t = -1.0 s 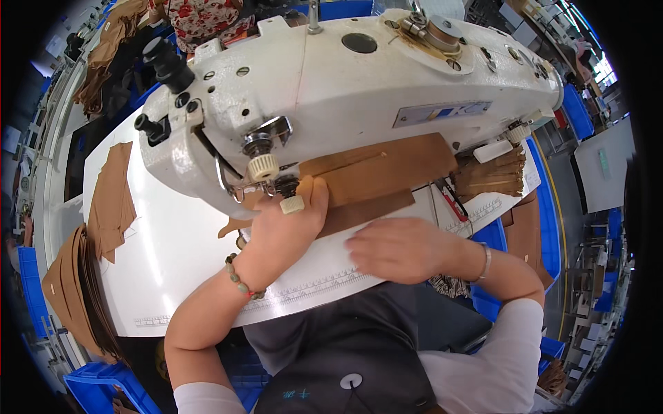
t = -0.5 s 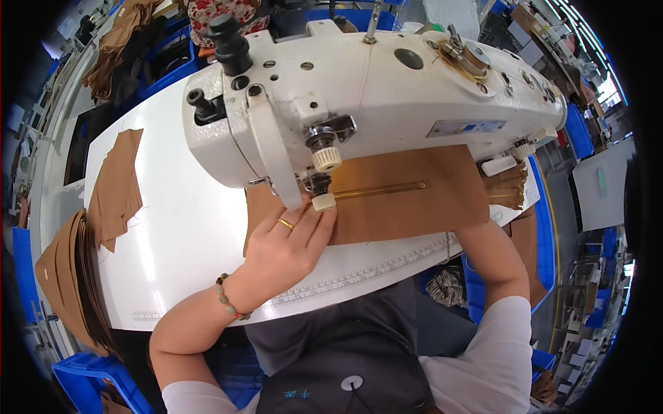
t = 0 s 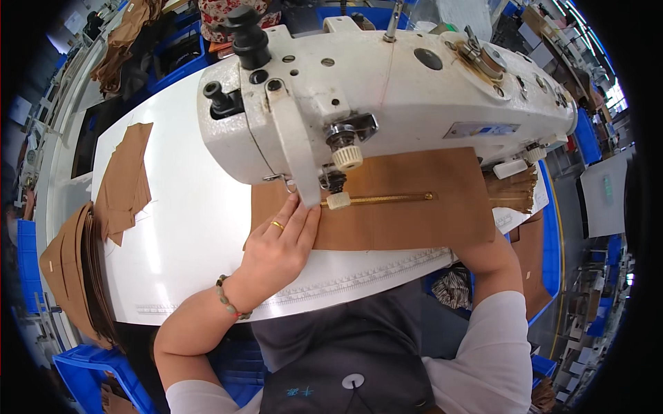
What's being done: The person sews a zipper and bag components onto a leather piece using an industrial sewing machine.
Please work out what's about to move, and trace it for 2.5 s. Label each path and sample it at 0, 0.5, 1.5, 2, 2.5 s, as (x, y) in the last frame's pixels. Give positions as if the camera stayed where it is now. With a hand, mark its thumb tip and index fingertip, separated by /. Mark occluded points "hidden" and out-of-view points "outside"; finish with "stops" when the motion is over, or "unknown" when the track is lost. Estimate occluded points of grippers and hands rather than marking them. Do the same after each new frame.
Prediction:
brown leather panel with zipper: (371, 200) (347, 192) (340, 186) (332, 182) (332, 179)
left hand: (298, 230)/(313, 204) (298, 230)/(309, 195) (292, 220)/(298, 197) (309, 225)/(305, 192) (312, 219)/(306, 188)
right hand: (392, 220)/(392, 202) (426, 312)/(428, 290) (344, 230)/(331, 193) (365, 233)/(340, 185) (407, 218)/(407, 180)

